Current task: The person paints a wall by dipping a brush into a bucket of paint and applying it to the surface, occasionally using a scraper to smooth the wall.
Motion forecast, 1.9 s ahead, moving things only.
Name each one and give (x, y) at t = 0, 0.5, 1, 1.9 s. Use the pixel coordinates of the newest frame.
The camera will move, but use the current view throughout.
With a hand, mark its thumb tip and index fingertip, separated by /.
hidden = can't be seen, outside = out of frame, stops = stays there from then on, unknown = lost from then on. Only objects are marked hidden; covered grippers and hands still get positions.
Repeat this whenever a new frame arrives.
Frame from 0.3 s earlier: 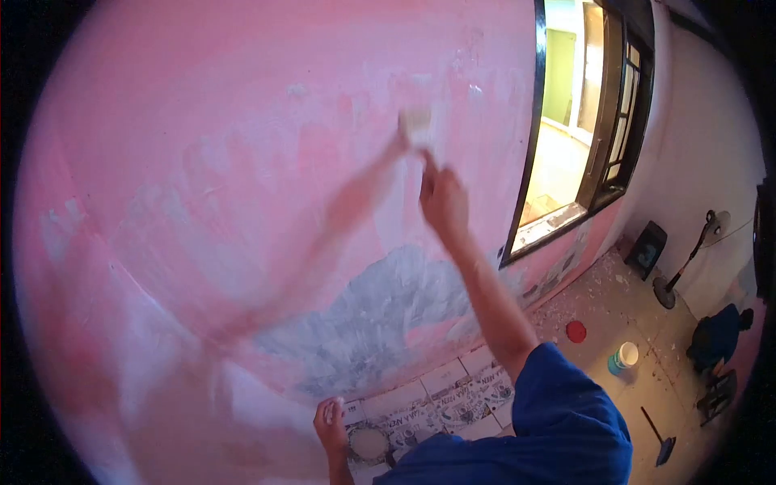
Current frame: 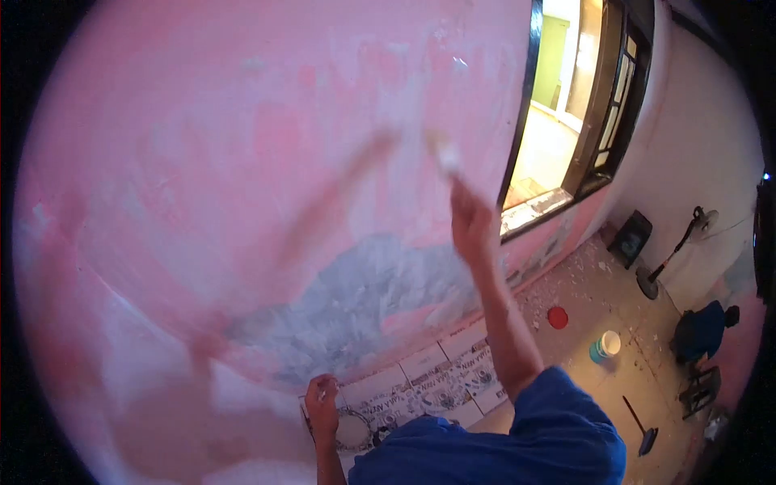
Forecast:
paintbrush: (447, 158) (418, 338) (416, 371) (353, 426)
left hand: (333, 383)/(331, 377) (348, 383)/(349, 384) (340, 414)/(341, 411) (362, 458)/(354, 459)
right hand: (454, 198)/(449, 181) (422, 355)/(414, 344) (422, 395)/(421, 384) (359, 429)/(355, 424)

